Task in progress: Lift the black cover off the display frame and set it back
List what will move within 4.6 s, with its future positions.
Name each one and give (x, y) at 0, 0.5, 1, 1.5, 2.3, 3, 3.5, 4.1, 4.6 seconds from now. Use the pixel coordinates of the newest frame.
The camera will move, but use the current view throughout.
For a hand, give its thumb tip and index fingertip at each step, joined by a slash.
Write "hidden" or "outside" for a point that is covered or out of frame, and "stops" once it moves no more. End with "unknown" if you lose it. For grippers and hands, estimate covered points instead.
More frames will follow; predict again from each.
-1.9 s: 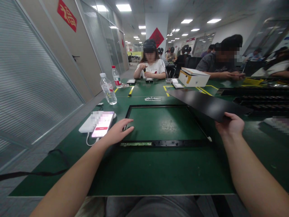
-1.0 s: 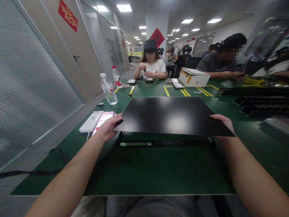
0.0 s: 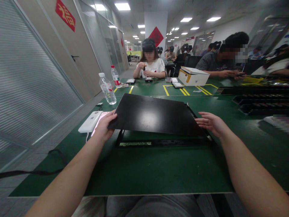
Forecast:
flat black cover panel: (156, 115) (160, 118) (160, 118) (161, 119) stops
left hand: (119, 116)/(122, 110) (125, 119)/(126, 114) (127, 120)/(127, 114) (128, 121)/(129, 116) (130, 123)/(130, 119) stops
right hand: (201, 118)/(199, 114) (201, 117)/(199, 115) (201, 117)/(199, 115) (201, 117)/(199, 116) (199, 118)/(198, 117) (199, 119)/(198, 117) (199, 119)/(197, 119) stops

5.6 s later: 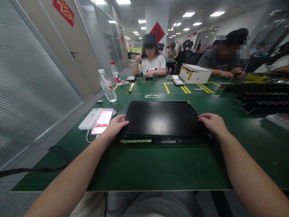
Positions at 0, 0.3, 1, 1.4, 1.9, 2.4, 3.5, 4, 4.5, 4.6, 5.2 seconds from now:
left hand: (131, 123)/(129, 116) (131, 122)/(129, 116) (129, 119)/(129, 114) (127, 120)/(128, 115) (127, 123)/(128, 119) (128, 123)/(128, 119) (130, 129)/(129, 121) (129, 138)/(132, 124) (129, 137)/(134, 126) (129, 137)/(134, 127) (130, 132)/(131, 118)

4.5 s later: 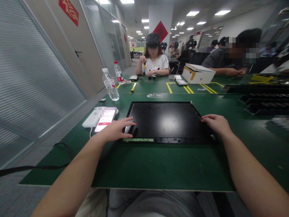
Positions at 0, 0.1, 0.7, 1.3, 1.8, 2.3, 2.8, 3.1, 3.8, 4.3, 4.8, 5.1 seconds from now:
left hand: (131, 136)/(136, 125) (131, 136)/(136, 126) (133, 131)/(133, 117) (126, 125)/(127, 117) (125, 126)/(128, 118) (125, 126)/(128, 117) (126, 125)/(126, 118) (126, 124)/(127, 123) (126, 119)/(128, 116) (133, 119)/(127, 112) (135, 122)/(130, 113) (133, 124)/(131, 115)
right hand: (204, 119)/(201, 119) (204, 119)/(202, 119) (203, 120)/(201, 119) (205, 120)/(201, 119) (206, 122)/(200, 119) (205, 121)/(201, 120) (202, 120)/(201, 118) (200, 122)/(199, 119) stops

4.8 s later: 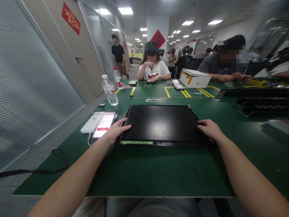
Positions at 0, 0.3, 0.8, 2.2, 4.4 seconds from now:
flat black cover panel: (163, 123) (162, 124) (162, 122) (162, 115) (222, 111)
left hand: (133, 126)/(129, 118) (131, 129)/(129, 120) (131, 126)/(129, 117) (126, 119)/(126, 108) (132, 131)/(132, 125)
right hand: (197, 126)/(196, 123) (197, 126)/(196, 123) (197, 126)/(196, 123) (202, 118)/(200, 116) (230, 120)/(238, 120)

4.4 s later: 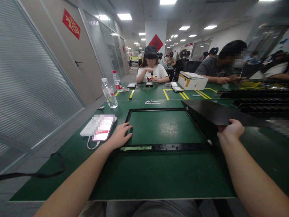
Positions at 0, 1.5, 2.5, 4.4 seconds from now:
flat black cover panel: (219, 113) (216, 114) hidden (165, 120)
left hand: (131, 133)/(132, 128) (132, 133)/(132, 128) (124, 133)/(132, 127) (125, 120)/(127, 115)
right hand: (227, 121)/(235, 121) (221, 124)/(227, 123) unknown

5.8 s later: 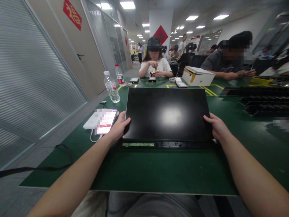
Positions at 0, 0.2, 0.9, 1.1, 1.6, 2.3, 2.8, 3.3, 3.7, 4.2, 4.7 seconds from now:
left hand: (133, 118)/(130, 112) (134, 120)/(130, 113) (136, 125)/(130, 114) stops

